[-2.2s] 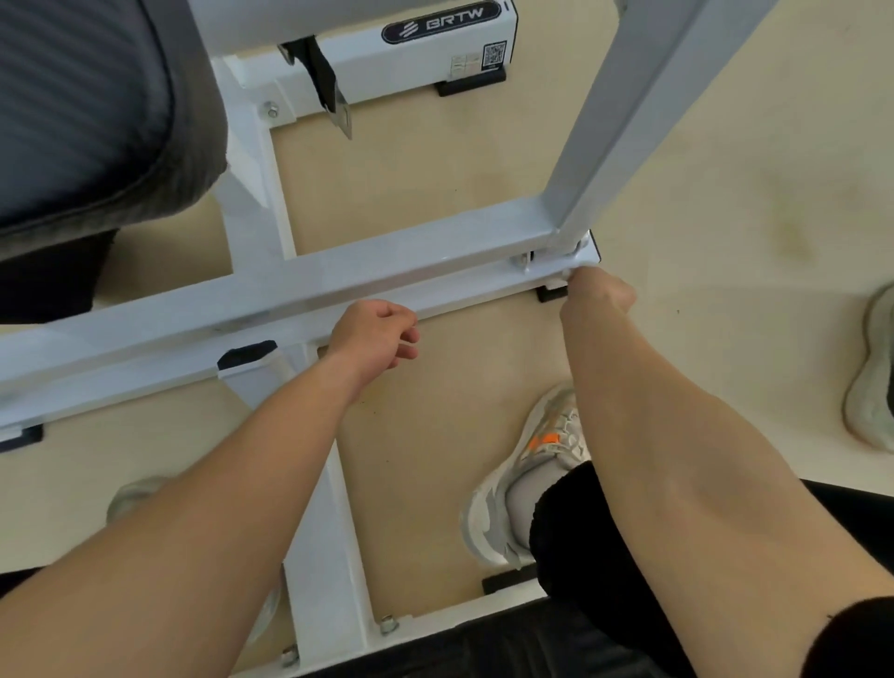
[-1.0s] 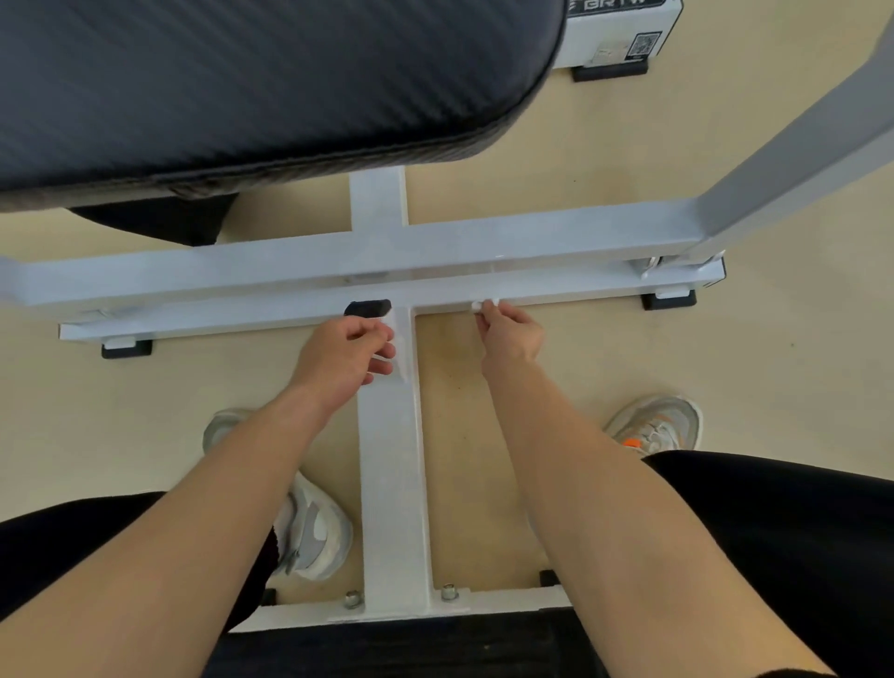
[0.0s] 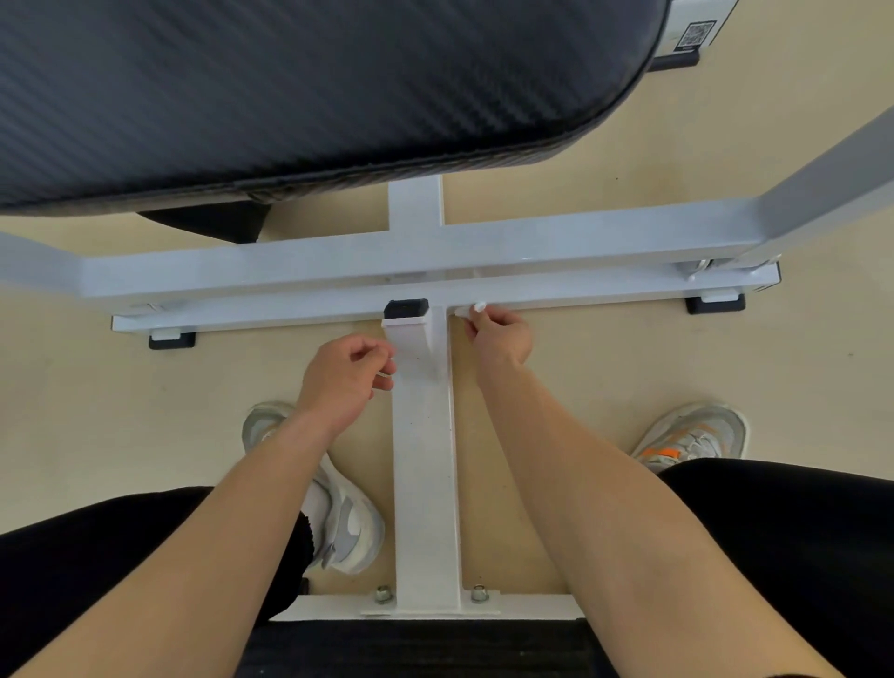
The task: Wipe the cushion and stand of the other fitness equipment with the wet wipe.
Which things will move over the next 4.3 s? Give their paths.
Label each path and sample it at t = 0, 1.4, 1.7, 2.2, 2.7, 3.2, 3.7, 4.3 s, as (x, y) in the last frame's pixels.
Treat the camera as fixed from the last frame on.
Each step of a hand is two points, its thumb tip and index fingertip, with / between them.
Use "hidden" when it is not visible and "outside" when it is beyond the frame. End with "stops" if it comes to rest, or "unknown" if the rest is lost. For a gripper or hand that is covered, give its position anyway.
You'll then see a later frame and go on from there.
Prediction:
white wet wipe: (471, 309) (411, 400) (420, 418) (417, 413) (414, 404) (418, 392) (424, 403) (427, 432)
left hand: (380, 352)/(394, 355) (357, 407)/(362, 404) (385, 420)/(373, 410) (398, 413)/(389, 399) (401, 400)/(390, 398) (400, 378)/(401, 402) (399, 394)/(394, 412) (404, 418)/(396, 436)
right hand: (473, 310)/(474, 313) (476, 395)/(476, 389) (472, 401)/(468, 390) (431, 427)/(432, 406) (423, 410)/(439, 409) (435, 382)/(446, 410) (442, 389)/(455, 405) (443, 417)/(460, 439)

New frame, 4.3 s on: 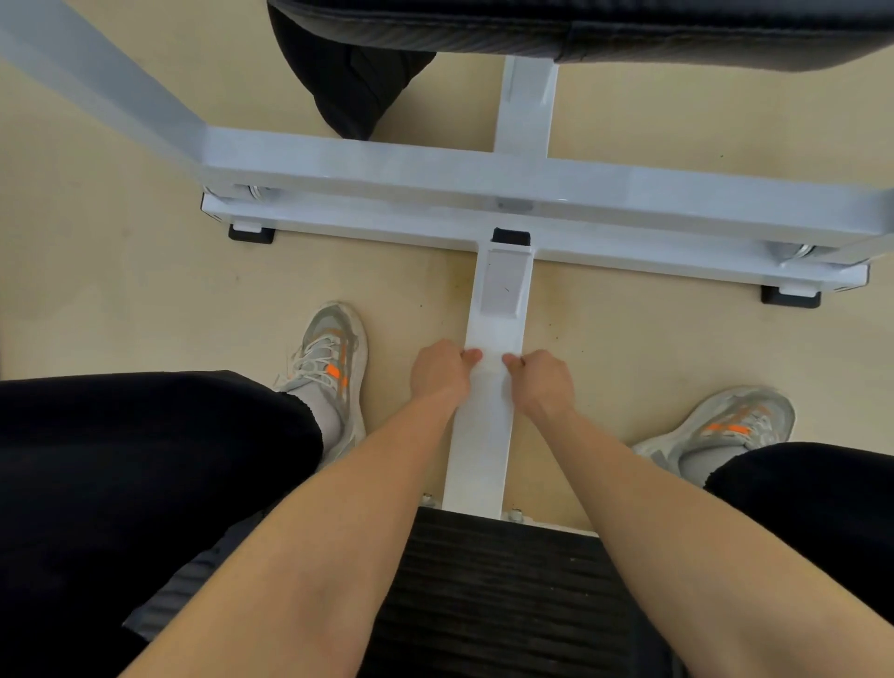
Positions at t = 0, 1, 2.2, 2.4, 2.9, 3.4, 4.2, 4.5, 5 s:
white wet wipe: (492, 365) (476, 495) (493, 312) (502, 296) (505, 276) (514, 277) (518, 283) (527, 279) (527, 277)
left hand: (474, 347)/(459, 364) (465, 480)/(454, 479) (484, 309)/(485, 305) (496, 290)/(492, 290) (501, 269)/(495, 272) (514, 265)/(506, 271) (497, 293)/(506, 283) (475, 287)/(483, 282) (460, 287)/(470, 282)
right hand: (511, 353)/(520, 378) (489, 482)/(500, 483) (496, 314)/(503, 303) (518, 305)/(510, 294) (552, 309)/(534, 295) (549, 317)/(530, 305) (520, 279)/(524, 275) (538, 265)/(523, 267) (530, 294)/(519, 299)

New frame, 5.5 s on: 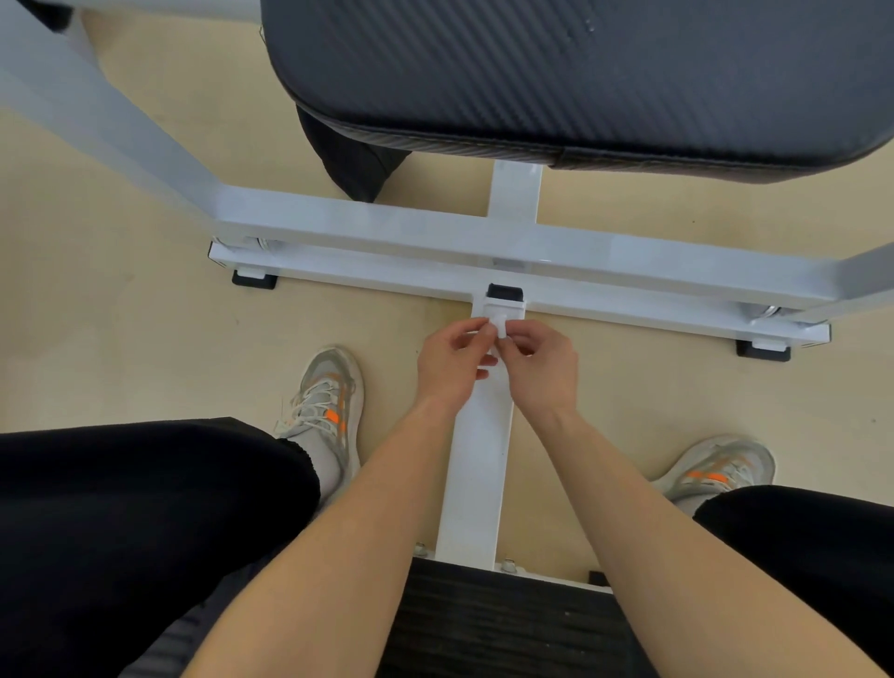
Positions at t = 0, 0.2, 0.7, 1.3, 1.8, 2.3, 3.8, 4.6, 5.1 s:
white wet wipe: (499, 327) (480, 316) (477, 340) (479, 319) (485, 352) (512, 371) hidden hidden hidden
left hand: (490, 328)/(490, 324) (471, 315)/(470, 312) (470, 340)/(481, 341) (478, 318)/(477, 307) (475, 360)/(476, 348) (489, 374)/(478, 364) unknown
right hand: (505, 337)/(500, 328) (514, 334)/(500, 324) (531, 353)/(511, 345) (522, 365)/(503, 359) (519, 368)/(506, 349) (513, 371)/(517, 350) unknown

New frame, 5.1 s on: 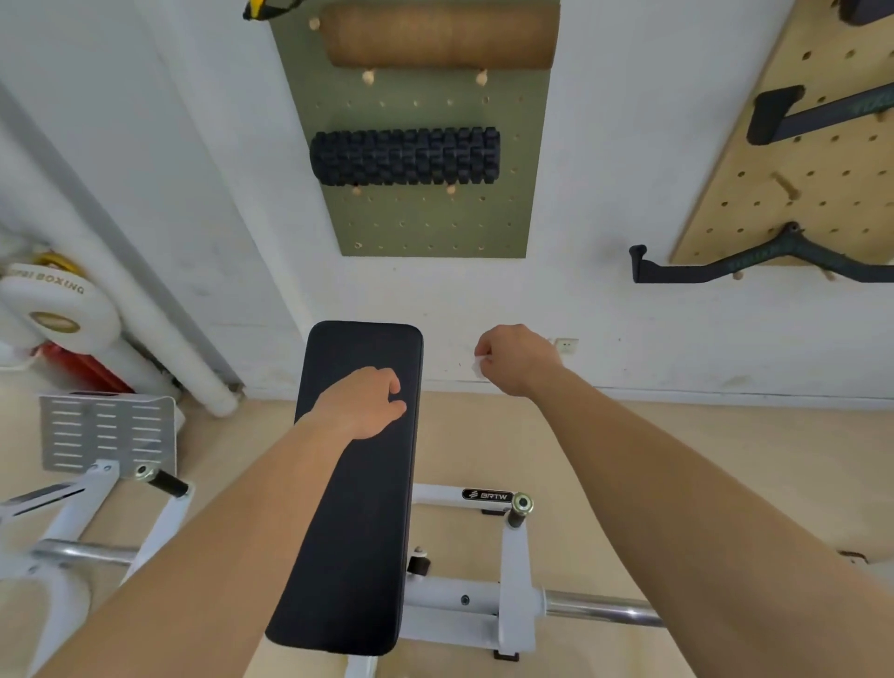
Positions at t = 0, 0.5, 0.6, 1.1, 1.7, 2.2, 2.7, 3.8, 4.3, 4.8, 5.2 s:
white wet wipe: (479, 366) (536, 392) (561, 401) (679, 412) (651, 383) (648, 375) (595, 386) (513, 437) (478, 493) stops
left hand: (401, 399)/(396, 383) (459, 403)/(451, 389) (490, 417)/(478, 402) (573, 460)/(556, 440) (574, 413)/(557, 396) (604, 404)/(583, 394) (571, 415)/(552, 414) (523, 461)/(513, 469) (485, 499)/(475, 502) (485, 495)/(485, 502) (477, 500)/(475, 498)
right hand: (492, 356)/(480, 360) (552, 380)/(534, 382) (578, 389)/(558, 391) (699, 406)/(673, 405) (667, 373)/(646, 373) (660, 366)/(641, 369) (594, 381)/(584, 379) (511, 430)/(511, 438) (477, 489)/(476, 492) (486, 492)/(482, 494) (477, 489)/(473, 493)

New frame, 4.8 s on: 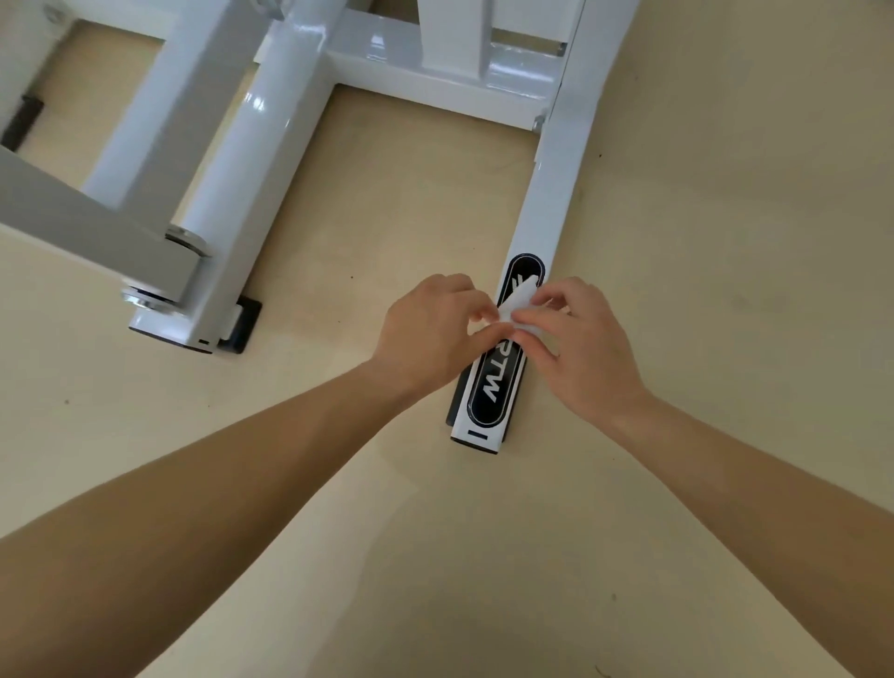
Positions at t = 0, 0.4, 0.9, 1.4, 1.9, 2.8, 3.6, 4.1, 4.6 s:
white wet wipe: (517, 303) (524, 288) (510, 329) (495, 371) (494, 342) (489, 346) (464, 418) (484, 350) (505, 282)
left hand: (510, 321)/(490, 321) (501, 295)/(509, 291) (492, 336)/(498, 332) (476, 377)/(482, 373) (469, 355)/(478, 347) (471, 356)/(475, 339) (462, 422)/(473, 401) (470, 367)/(487, 372) (492, 287)/(515, 293)
right hand: (520, 331)/(519, 320) (536, 300)/(526, 290) (522, 356)/(510, 336) (515, 395)/(502, 369) (513, 381)/(499, 337) (507, 404)/(500, 348) (491, 455)/(469, 401) (497, 401)/(483, 347) (518, 330)/(518, 274)

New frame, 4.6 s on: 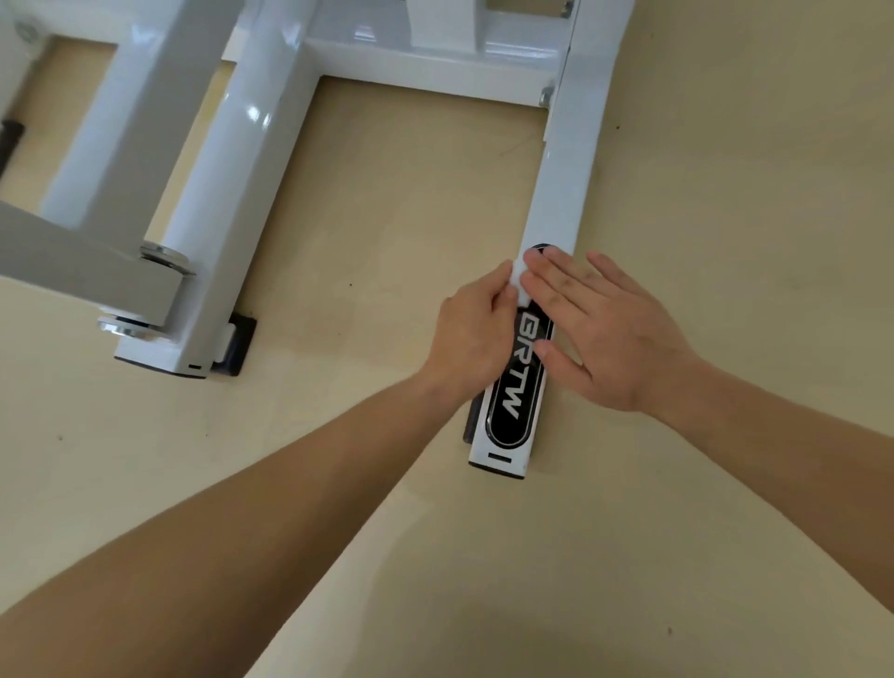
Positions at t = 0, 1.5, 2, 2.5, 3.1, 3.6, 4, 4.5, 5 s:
white wet wipe: (520, 278) (569, 103) (569, 68) (567, 86) (589, 108) (602, 81) (591, 156) (550, 289) (547, 301)
left hand: (506, 286)/(532, 290) (551, 101)/(550, 116) (552, 58)/(566, 53) (547, 96)/(558, 115) (577, 116)/(572, 112) (585, 92)/(589, 57) (576, 167)/(587, 127) (517, 338)/(533, 282) (514, 347)/(539, 291)
right hand: (539, 333)/(535, 268) (586, 131)/(579, 75) (571, 120)/(573, 62) (588, 138)/(578, 84) (604, 133)/(607, 92) (606, 101)/(614, 66) (593, 194)/(591, 143) (585, 285)/(560, 285) (571, 290)/(561, 327)

